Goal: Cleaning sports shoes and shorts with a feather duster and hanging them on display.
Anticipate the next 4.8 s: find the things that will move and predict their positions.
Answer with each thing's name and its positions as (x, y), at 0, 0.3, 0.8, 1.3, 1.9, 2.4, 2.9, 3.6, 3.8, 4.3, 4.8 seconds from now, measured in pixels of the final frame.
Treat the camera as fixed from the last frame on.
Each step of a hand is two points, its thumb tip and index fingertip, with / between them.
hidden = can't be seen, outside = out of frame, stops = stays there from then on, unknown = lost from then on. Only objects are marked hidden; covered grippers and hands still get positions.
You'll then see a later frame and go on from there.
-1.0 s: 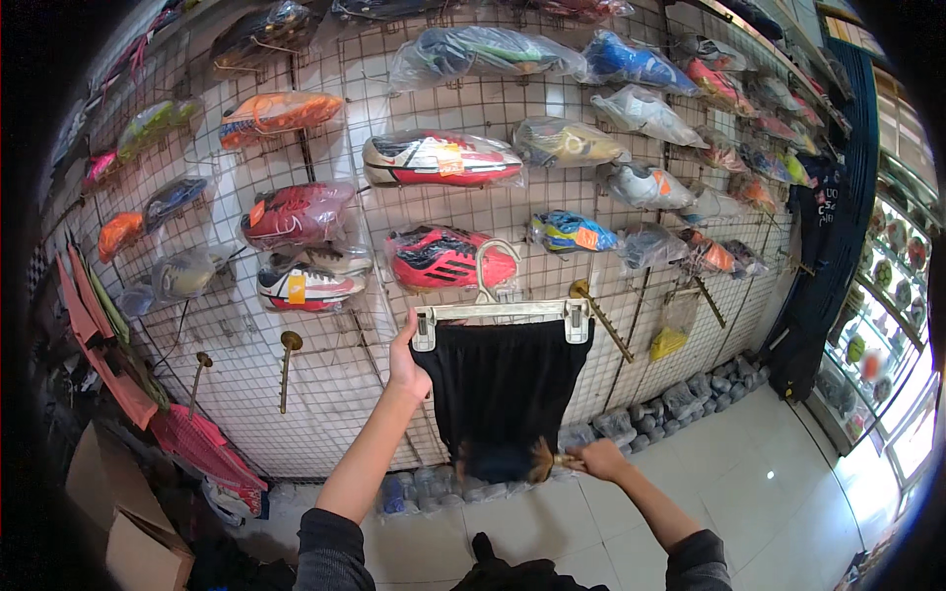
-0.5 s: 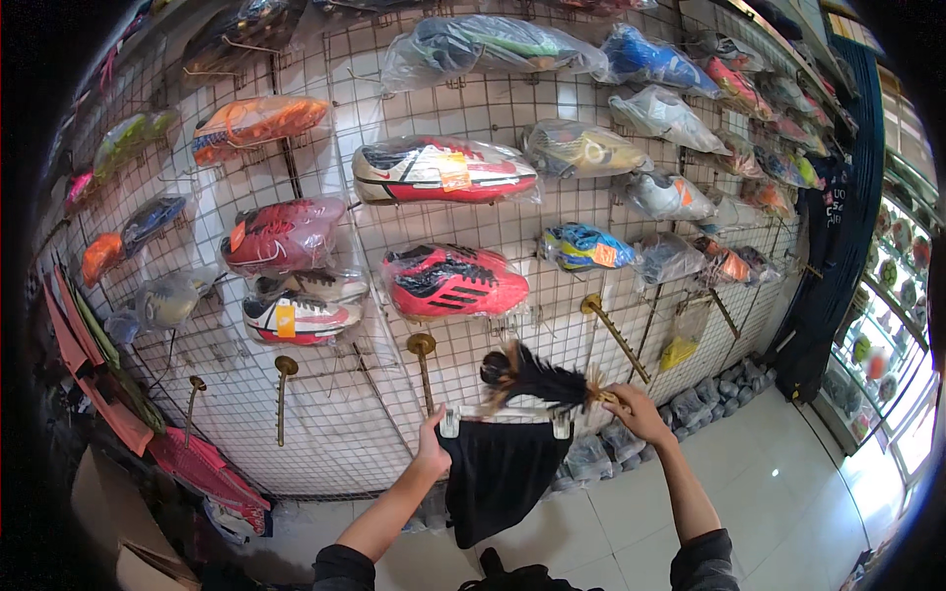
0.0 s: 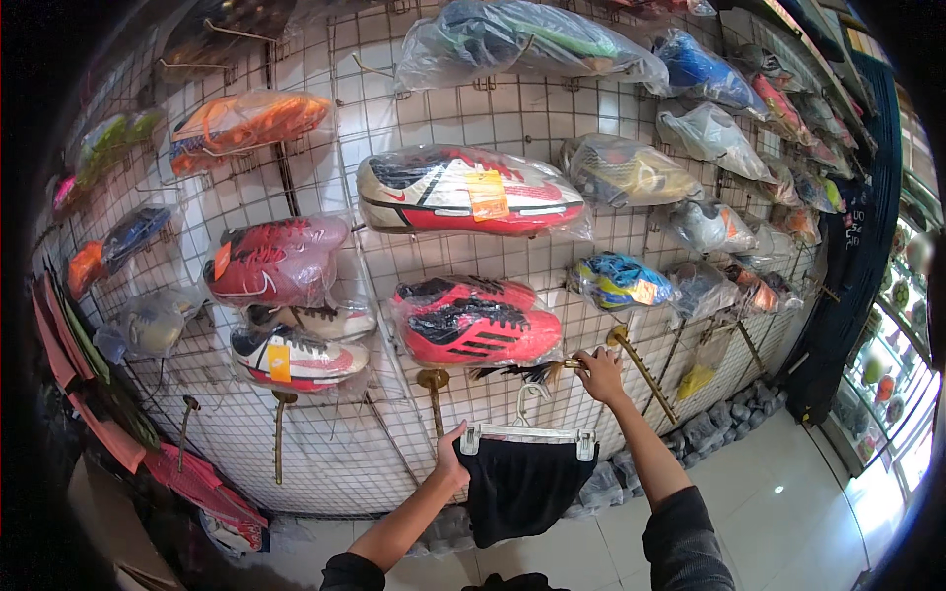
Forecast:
black shorts on white clip hanger: (525, 476) (516, 464) (516, 462) (535, 478) (499, 541) (374, 540) (336, 537) (323, 491) (321, 488) (329, 488) (337, 470)
left hand: (465, 422)/(488, 429) (454, 410)/(478, 416) (452, 408)/(470, 410) (469, 436)/(498, 438) (419, 498)/(445, 490) (292, 504)/(314, 502) (264, 501)/(276, 499) (266, 461)/(275, 458) (264, 463)/(272, 459) (267, 441)/(275, 440) (319, 540)/(323, 536)
right hand: (576, 372)/(577, 359) (572, 367)/(571, 355) (570, 369)/(574, 363) (596, 429)/(586, 428) (557, 490)/(549, 485) (403, 507)/(400, 498) (345, 503)/(345, 496) (338, 457)/(338, 453) (338, 460)/(338, 457) (342, 440)/(341, 437) (389, 514)/(395, 499)

